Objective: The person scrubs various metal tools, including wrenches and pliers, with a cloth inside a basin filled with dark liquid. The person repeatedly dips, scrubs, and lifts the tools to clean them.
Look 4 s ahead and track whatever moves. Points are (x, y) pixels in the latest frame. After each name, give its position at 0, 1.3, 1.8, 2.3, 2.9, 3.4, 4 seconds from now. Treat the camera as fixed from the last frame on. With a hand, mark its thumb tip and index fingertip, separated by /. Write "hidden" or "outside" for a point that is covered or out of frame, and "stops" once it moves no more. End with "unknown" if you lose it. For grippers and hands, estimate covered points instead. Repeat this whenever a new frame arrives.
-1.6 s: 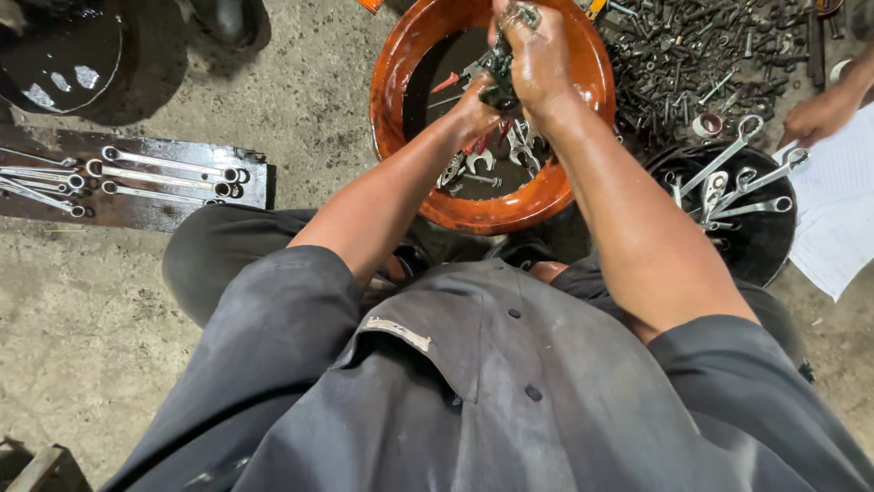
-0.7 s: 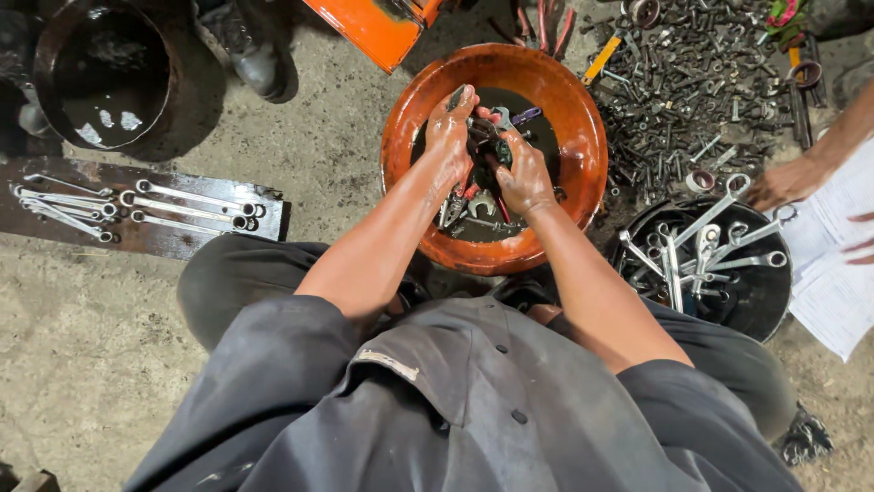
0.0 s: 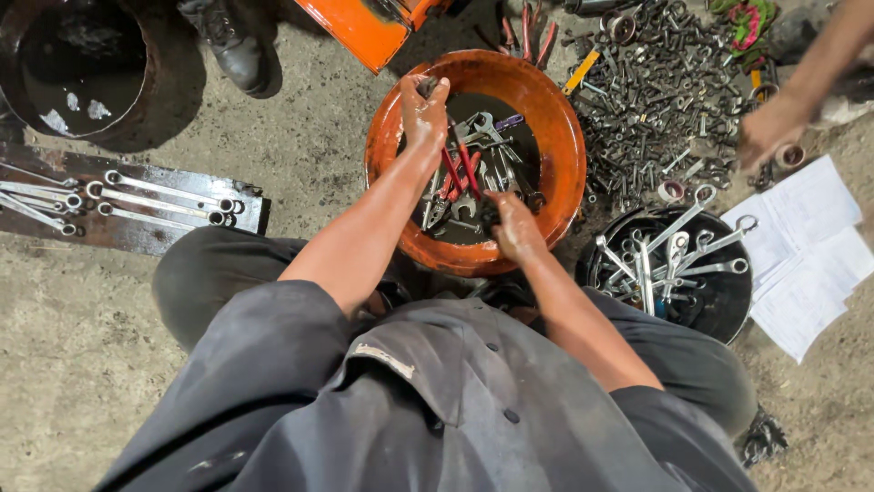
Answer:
dark scrubbing cloth: (492, 216) (485, 129) (481, 133) (480, 139) (489, 145) (491, 171) (511, 199)
long red-handled pliers: (448, 144) (462, 159) (465, 158) (463, 158) (462, 145) (454, 134) (463, 128)
left hand: (446, 77)/(432, 83) (472, 89)/(488, 113) (474, 89)/(481, 119) (478, 92)/(482, 122) (467, 66)/(474, 94) (453, 51)/(461, 85) (429, 45)/(437, 61)
right hand: (492, 224)/(490, 188) (465, 152)/(475, 120) (458, 151)/(468, 122) (457, 154)/(463, 135) (467, 164)/(482, 128) (471, 179)/(475, 163) (505, 198)/(511, 189)

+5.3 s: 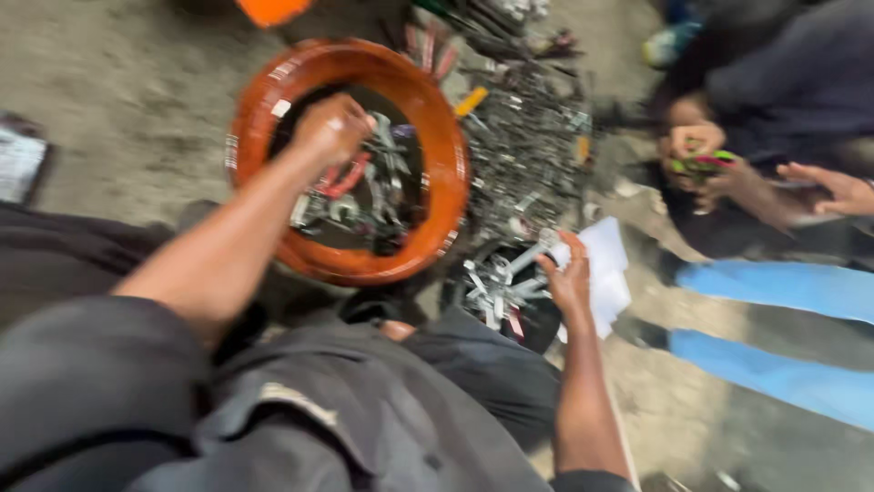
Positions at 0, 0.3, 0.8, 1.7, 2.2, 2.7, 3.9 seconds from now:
dark scrubbing cloth: hidden hidden (376, 241) (432, 221) (463, 209) (476, 162) (481, 159)
left hand: (361, 128)/(348, 120) (360, 183)/(350, 170) (334, 167)/(320, 152) (382, 176)/(373, 147) (360, 198)/(352, 187) (384, 199)/(380, 179) (435, 96)/(440, 109)
right hand: (527, 262)/(546, 239) (462, 224)/(479, 174) (751, 125)/(872, 43) (408, 219)/(415, 189) (429, 231)/(426, 217) (463, 192)/(480, 166) (473, 171)/(479, 164)

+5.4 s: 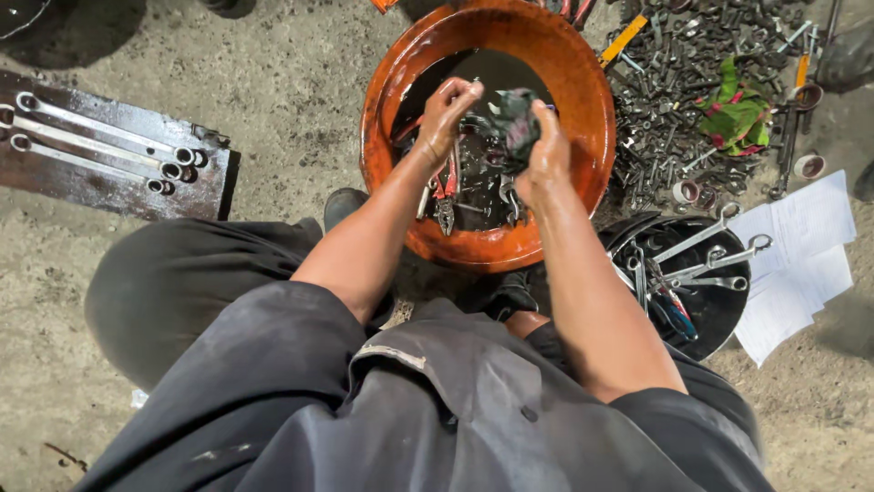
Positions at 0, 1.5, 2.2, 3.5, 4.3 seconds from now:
dark scrubbing cloth: (515, 123) (491, 170) (539, 159) (497, 185) (501, 207)
large open-end wrench: (488, 112) (474, 121) (463, 107) (461, 96) (459, 100)
left hand: (477, 90)/(474, 100) (464, 59)/(461, 48) (452, 67)/(472, 98) (464, 56)/(474, 81) (446, 52)/(465, 78)
right hand: (539, 103)/(511, 105) (479, 167)/(494, 162) (540, 136)/(546, 140) (484, 185)/(503, 171) (490, 207)/(492, 192)

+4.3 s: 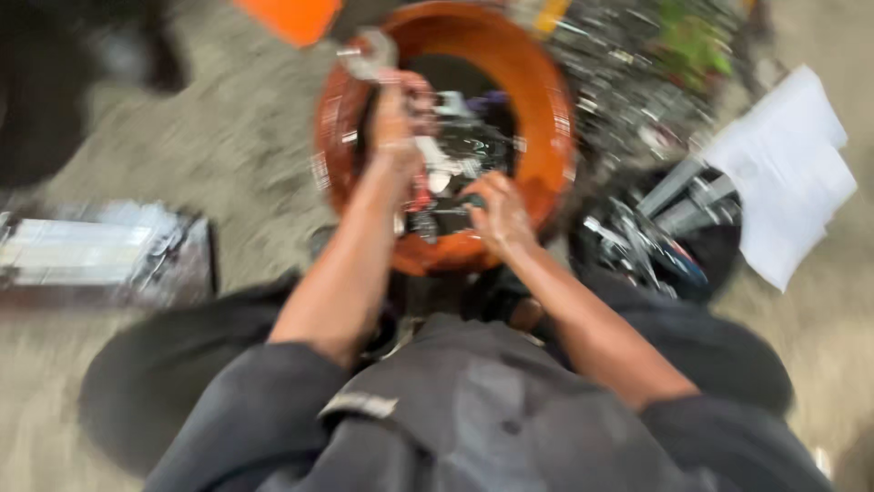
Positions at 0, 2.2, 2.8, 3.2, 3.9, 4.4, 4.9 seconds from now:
dark scrubbing cloth: (475, 200) (474, 126) (496, 169) (496, 169) (462, 198) (431, 187) (427, 122)
large open-end wrench: (400, 107) (395, 55) (690, 154) hidden hidden hidden hidden
silver open-end wrench: (465, 107) (465, 107) (465, 107) (465, 107) (449, 134) (348, 84) (438, 84)
left hand: (373, 62)/(400, 83) (414, 37)/(418, 53) (417, 88)/(393, 84) (422, 116)/(403, 117) (464, 145)/(458, 155) (373, 113)/(392, 118) (426, 79)/(447, 95)
right hand: (462, 204)/(460, 189) (478, 142)/(500, 107) (667, 159)/(688, 157) (590, 147)/(584, 139) (455, 179)/(454, 164) (430, 209)/(432, 183) (419, 158)/(418, 134)

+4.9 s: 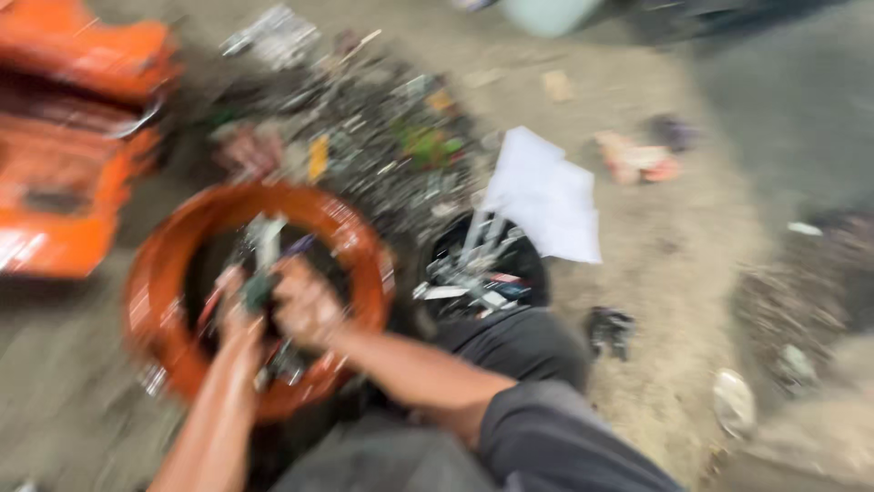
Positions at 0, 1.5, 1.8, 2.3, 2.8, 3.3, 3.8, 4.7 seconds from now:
dark scrubbing cloth: (259, 290) (295, 331) (291, 317) (311, 270) (302, 301) (334, 277) (337, 287) (299, 316)
silver open-end wrench: (265, 257) (290, 292) (277, 293) (252, 307) (250, 298) (260, 306) (264, 307) (268, 315)
left hand: (259, 257)/(286, 257) (243, 303)/(283, 302) (245, 298)/(295, 296) (294, 297)/(293, 291) (297, 301)/(289, 286) (306, 299)/(298, 285) (290, 296)/(299, 292) (239, 299)/(295, 272)
right hand: (273, 318)/(265, 300) (300, 332)/(291, 325) (306, 324)/(301, 314) (316, 263)/(316, 256) (322, 311)/(316, 299) (344, 290)/(335, 267) (345, 295)/(334, 278) (315, 317)/(295, 310)

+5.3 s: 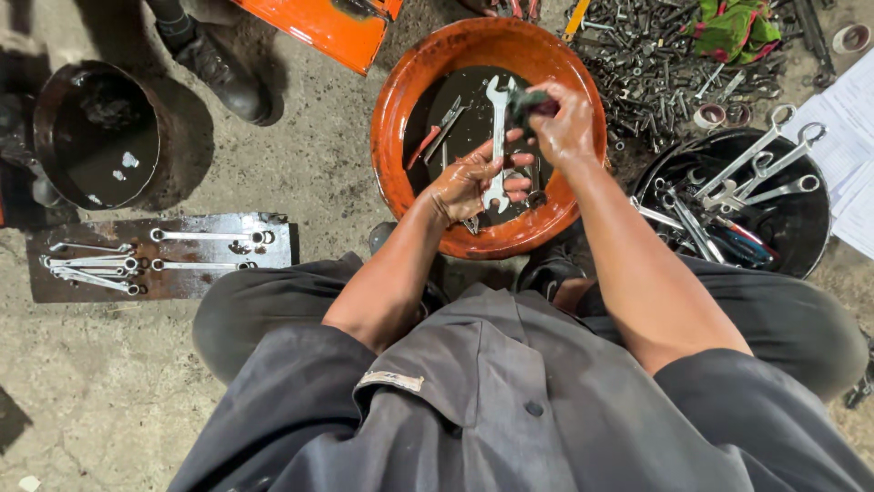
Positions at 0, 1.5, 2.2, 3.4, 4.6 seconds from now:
dark scrubbing cloth: (530, 105) (506, 158) (503, 171) (517, 204) (479, 171)
double open-end wrench: hidden hidden (442, 152) (457, 151) (494, 136)
left hand: (501, 158)/(521, 133) (458, 146)/(457, 149) (452, 163)/(444, 165) (438, 153)/(463, 166) (438, 153)/(475, 171)
right hand: (537, 117)/(527, 98) (698, 66)/(697, 54) (498, 149)/(513, 138) (511, 212)/(511, 194) (487, 180)/(481, 160)

